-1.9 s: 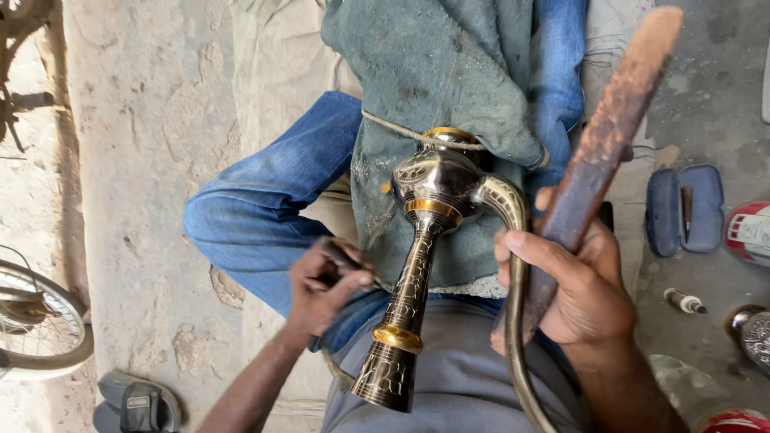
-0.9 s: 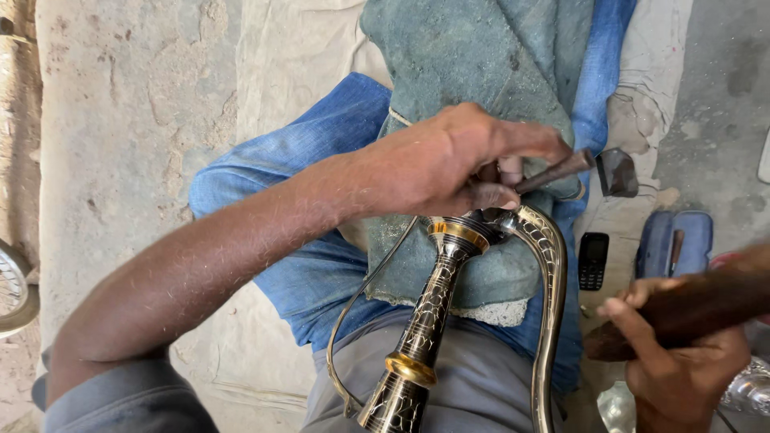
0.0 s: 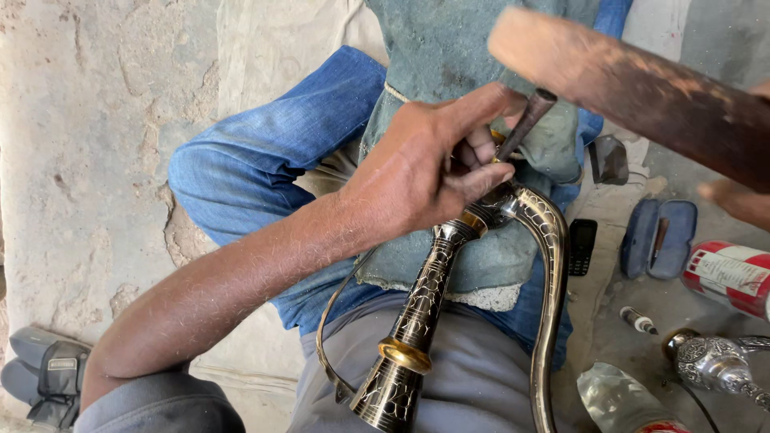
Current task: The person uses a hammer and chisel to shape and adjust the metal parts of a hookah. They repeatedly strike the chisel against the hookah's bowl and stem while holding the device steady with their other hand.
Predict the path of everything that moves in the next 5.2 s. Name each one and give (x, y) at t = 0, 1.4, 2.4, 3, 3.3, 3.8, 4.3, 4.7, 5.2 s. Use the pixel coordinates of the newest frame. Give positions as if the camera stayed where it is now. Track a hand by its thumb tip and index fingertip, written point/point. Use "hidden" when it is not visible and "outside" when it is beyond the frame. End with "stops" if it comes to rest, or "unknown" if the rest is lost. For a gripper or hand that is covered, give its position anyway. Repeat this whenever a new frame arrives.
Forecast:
flat wooden mallet stick: (656, 102) outside (642, 281) (630, 291) (707, 271) (671, 298) (704, 331) (725, 187) (736, 56)
small steel chisel: (521, 130) (515, 136) (558, 232) (546, 254) (573, 195) (568, 207) (556, 206) (540, 161) (507, 130)
left hand: (505, 176)/(520, 109) (507, 183)/(515, 114) (533, 218)/(591, 219) (543, 225)/(567, 243) (537, 201)/(619, 168) (526, 214)/(604, 203) (520, 207)/(586, 196) (520, 185)/(570, 132) (495, 173)/(506, 109)
right hand: (673, 146)/(695, 125) (686, 192)/(704, 182) (580, 298)/(608, 296) (583, 290)/(624, 284) (598, 295)/(643, 272) (577, 319)/(608, 311) (587, 303)/(620, 301) (667, 277)/(730, 239) (685, 152)/(670, 107)

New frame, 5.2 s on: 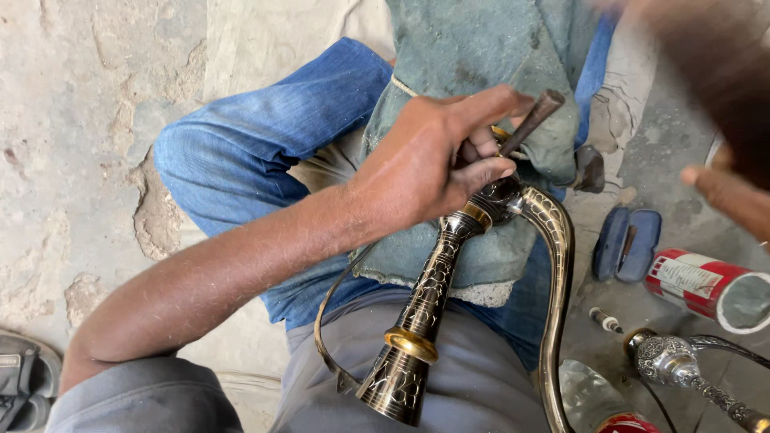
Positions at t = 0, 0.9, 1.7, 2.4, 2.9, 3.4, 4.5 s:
flat wooden mallet stick: (716, 78) (643, 117) (645, 257) (668, 286) (695, 229) (710, 73) (701, 55)
small steel chisel: (527, 127) (472, 153) (584, 185) (581, 191) (569, 135) (539, 113) (511, 117)
left hand: (510, 169)/(530, 106) (485, 177)/(471, 131) (545, 197)/(618, 177) (551, 192)/(616, 180) (525, 154)/(594, 97) (518, 159)/(541, 92) (521, 159)/(510, 106)
right hand: (667, 162)/(655, 120) (716, 172)/(703, 137) (559, 296)/(590, 278) (585, 292)/(612, 282) (629, 247)/(649, 235) (619, 137)/(633, 106) (615, 135)/(623, 102)

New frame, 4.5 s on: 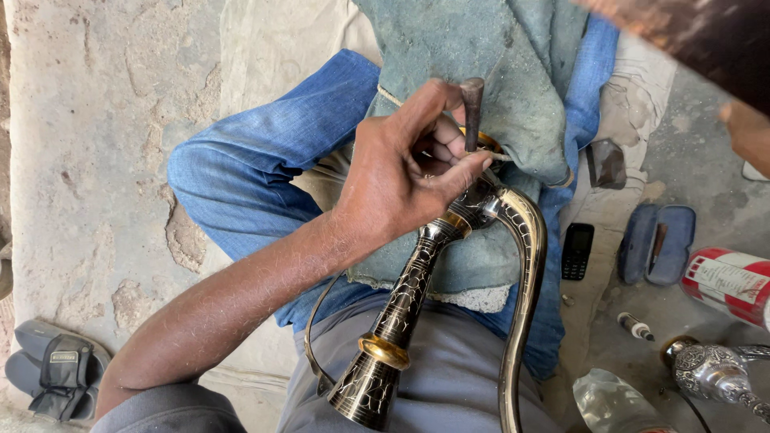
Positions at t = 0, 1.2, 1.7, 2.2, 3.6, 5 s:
flat wooden mallet stick: (704, 36) (688, 194) (635, 244) (654, 274) (765, 50) (658, 257)
small steel chisel: (472, 120) (555, 162) (557, 201) (547, 211) (501, 130) (546, 220)
left hand: (487, 161)/(468, 110) (521, 173)/(577, 136) (515, 206)/(580, 185) (507, 216)/(553, 209) (494, 173)/(497, 116) (504, 223)/(565, 207)
right hand: (613, 129)/(623, 93) (663, 272)/(686, 251) (592, 279)/(616, 271) (596, 281)/(631, 271) (701, 189)/(711, 168) (617, 280)/(640, 274)

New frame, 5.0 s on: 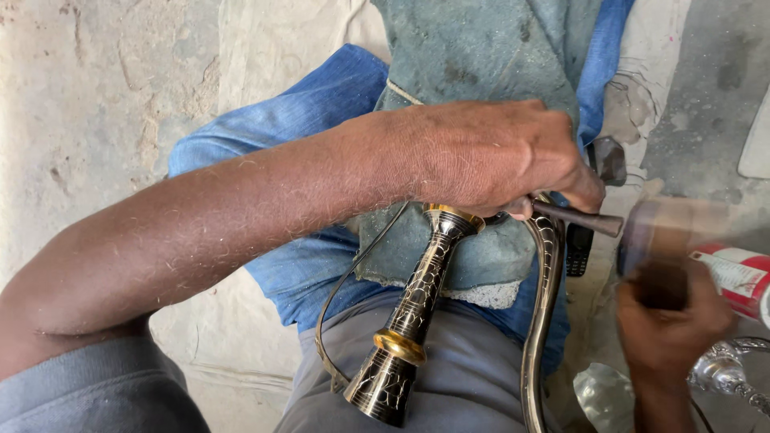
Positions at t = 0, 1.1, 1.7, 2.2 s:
flat wooden mallet stick: (668, 253) (698, 258) (678, 19) (663, 44)
small steel chisel: (565, 215) (531, 97) (469, 103) (495, 104)
left hand: (522, 219)/(584, 203) (516, 141)/(542, 74) (487, 140)/(463, 100) (506, 147)/(493, 96)
right hand: (626, 275)/(650, 269) (601, 266)/(638, 254) (709, 143)/(722, 122) (702, 126)/(717, 101)

